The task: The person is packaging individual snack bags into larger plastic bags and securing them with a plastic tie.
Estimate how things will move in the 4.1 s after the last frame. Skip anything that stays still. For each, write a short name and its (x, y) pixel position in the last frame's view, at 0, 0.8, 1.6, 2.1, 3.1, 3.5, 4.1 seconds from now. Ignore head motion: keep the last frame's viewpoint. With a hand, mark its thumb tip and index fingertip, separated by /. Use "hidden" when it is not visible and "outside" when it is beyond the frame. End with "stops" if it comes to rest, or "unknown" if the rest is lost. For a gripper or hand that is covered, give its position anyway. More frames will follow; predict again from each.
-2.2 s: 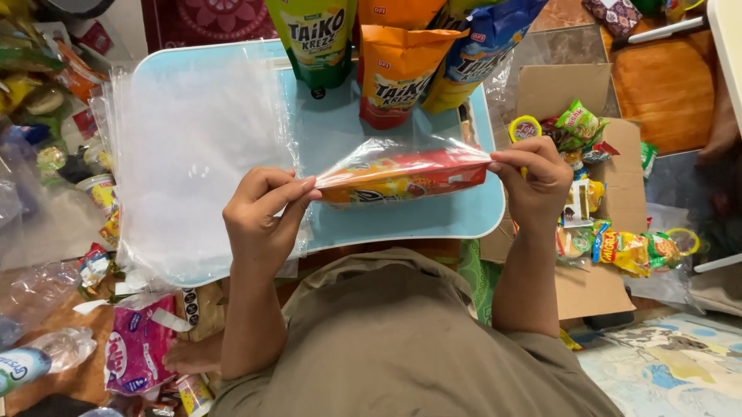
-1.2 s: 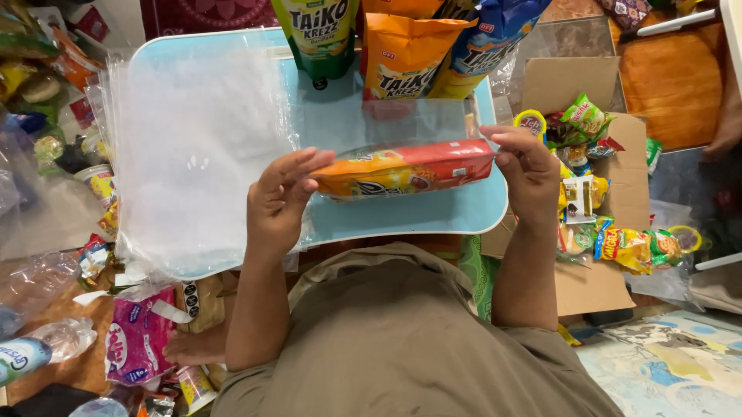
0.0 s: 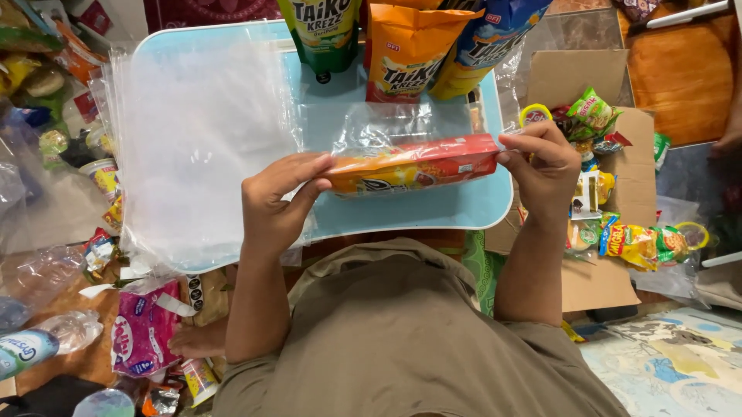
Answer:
left hand: (334, 178)/(331, 157) (334, 181)/(330, 160) (335, 177)/(328, 168) (330, 177)/(315, 162) (332, 177)/(319, 170) (322, 178)/(305, 199) (313, 168)/(322, 167)
right hand: (491, 154)/(503, 137) (501, 147)/(499, 135) (504, 150)/(506, 147) (502, 149)/(518, 148) (503, 149)/(528, 129) (499, 145)/(538, 150) (497, 141)/(499, 138)

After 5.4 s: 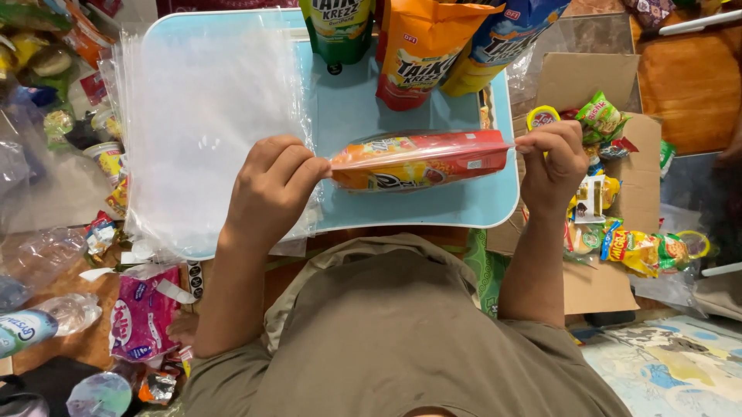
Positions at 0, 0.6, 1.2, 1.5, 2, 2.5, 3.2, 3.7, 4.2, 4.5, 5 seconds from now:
left hand: (329, 148)/(326, 166) (328, 164)/(334, 150) (332, 158)/(330, 182) (332, 163)/(343, 174) (334, 167)/(336, 170) (329, 165)/(336, 168) (335, 158)/(335, 157) (334, 158)/(325, 153) (328, 149)/(334, 157) (320, 158)/(328, 158) (316, 150)/(324, 149)
right hand: (519, 129)/(514, 137) (524, 137)/(518, 143) (528, 133)/(525, 142) (527, 132)/(523, 138) (529, 132)/(524, 138) (522, 132)/(521, 138) (519, 132)/(527, 135) (522, 132)/(545, 131) (517, 127)/(523, 136) (526, 128)/(511, 122) (501, 143)/(438, 126)

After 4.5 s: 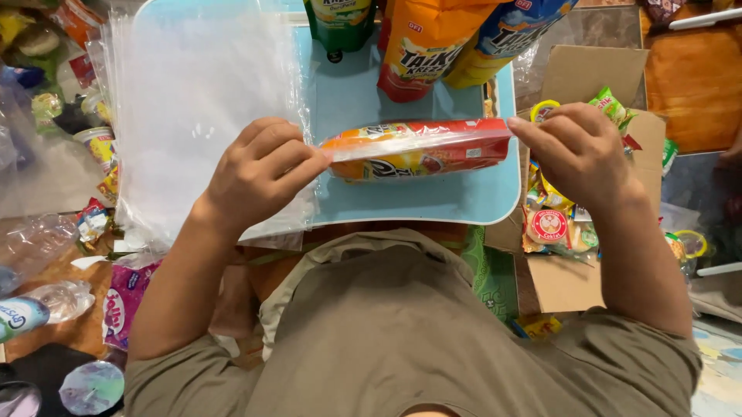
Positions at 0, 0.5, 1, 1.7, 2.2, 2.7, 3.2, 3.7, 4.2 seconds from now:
clear plastic bag with orange-red snack pouch: (417, 149) (413, 146) (408, 145) (403, 143) (408, 134) (391, 117) (407, 120) (407, 128) (407, 127)
left hand: (317, 155)/(325, 154) (313, 146)/(321, 145) (310, 143)/(318, 137) (420, 183)/(409, 167) (410, 161)/(408, 158) (394, 141)/(390, 143) (417, 135)/(400, 149) (415, 151)/(414, 133) (405, 148)/(411, 126)
right hand: (527, 126)/(511, 121) (502, 141)/(438, 124) (494, 146)/(428, 127) (526, 141)/(476, 107) (501, 127)/(480, 104) (680, 97)/(684, 100) (424, 239)/(423, 212) (481, 262)/(486, 266) (535, 262)/(558, 267)

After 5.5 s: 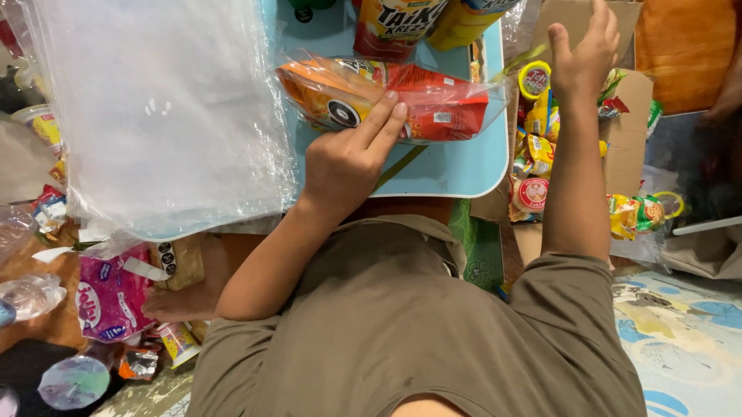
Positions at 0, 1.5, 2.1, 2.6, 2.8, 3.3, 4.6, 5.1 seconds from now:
clear plastic bag with orange-red snack pouch: (386, 100) (435, 116) (443, 130) (442, 144) (442, 146) (441, 147) (438, 146) (427, 137)
olive green ribbon tie: (408, 159) hidden hidden (469, 91) (470, 94) (506, 85) (450, 142) (449, 138)
left hand: (384, 125)/(392, 102) (435, 144)/(457, 125) (433, 163)/(458, 143) (419, 172)/(443, 157) (424, 173)/(442, 157) (424, 176)/(444, 159) (422, 175)/(450, 162) (414, 178)/(438, 167)
right hand: (554, 28)/(594, 0) (491, 110)/(491, 90) (448, 111)/(445, 93) (525, 59)/(505, 64) (511, 64)/(519, 46) (564, 36)/(573, 16) (411, 248)/(388, 248) (461, 220)/(459, 188)

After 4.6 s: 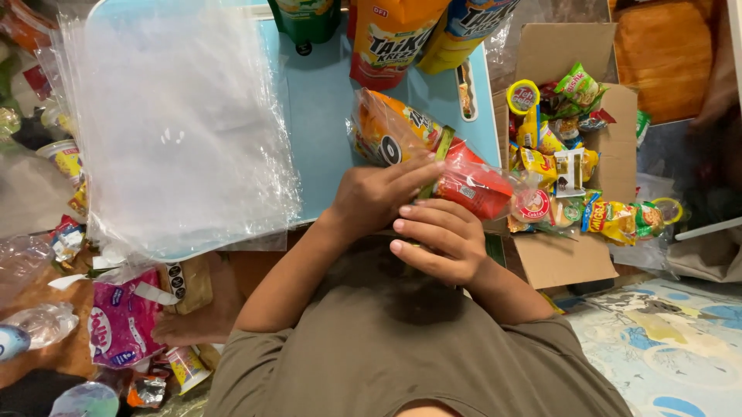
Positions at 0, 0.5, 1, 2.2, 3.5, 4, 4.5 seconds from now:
olive green ribbon tie: (442, 148) (443, 148) (442, 144) hidden (428, 185) (432, 192) (424, 197)
left hand: (418, 181)/(443, 168) (412, 186)/(433, 174) (415, 184)/(426, 181) (408, 180)/(431, 178) (413, 188)/(418, 176) (422, 189)/(419, 147) (388, 202)/(371, 190)
right hand: (410, 248)/(389, 249) (455, 219)/(451, 188) (431, 187)/(414, 170) (443, 180)/(437, 169) (443, 167)/(435, 166) (446, 174)/(431, 176) (450, 171)/(431, 176)

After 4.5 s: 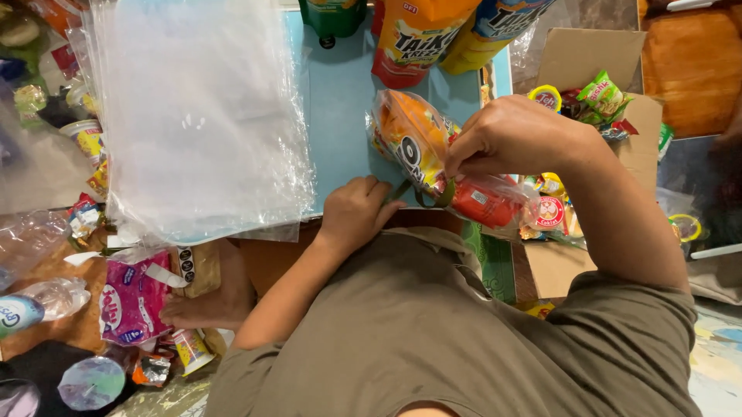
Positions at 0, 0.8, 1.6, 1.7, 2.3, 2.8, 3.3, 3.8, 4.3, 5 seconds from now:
olive green ribbon tie: (438, 199) (438, 199) (443, 187) (445, 186) (454, 190) (464, 188) (463, 184) (455, 183) (454, 163) (489, 153)
left hand: (402, 202)/(386, 190) (418, 231)/(415, 236) (427, 187)/(447, 177) (424, 191)/(448, 175) (418, 189)/(460, 169) (437, 190)/(467, 173) (433, 195)/(468, 169) (423, 192)/(464, 152) (427, 191)/(460, 158) (446, 179)/(449, 184)
right hand: (466, 174)/(448, 179) (456, 179)/(442, 180) (457, 172)/(450, 178) (461, 172)/(455, 178) (467, 174)/(457, 182) (468, 173)/(468, 180) (466, 175)/(468, 177) (471, 169)/(471, 176) (461, 164)/(452, 178) (485, 132)/(494, 129)

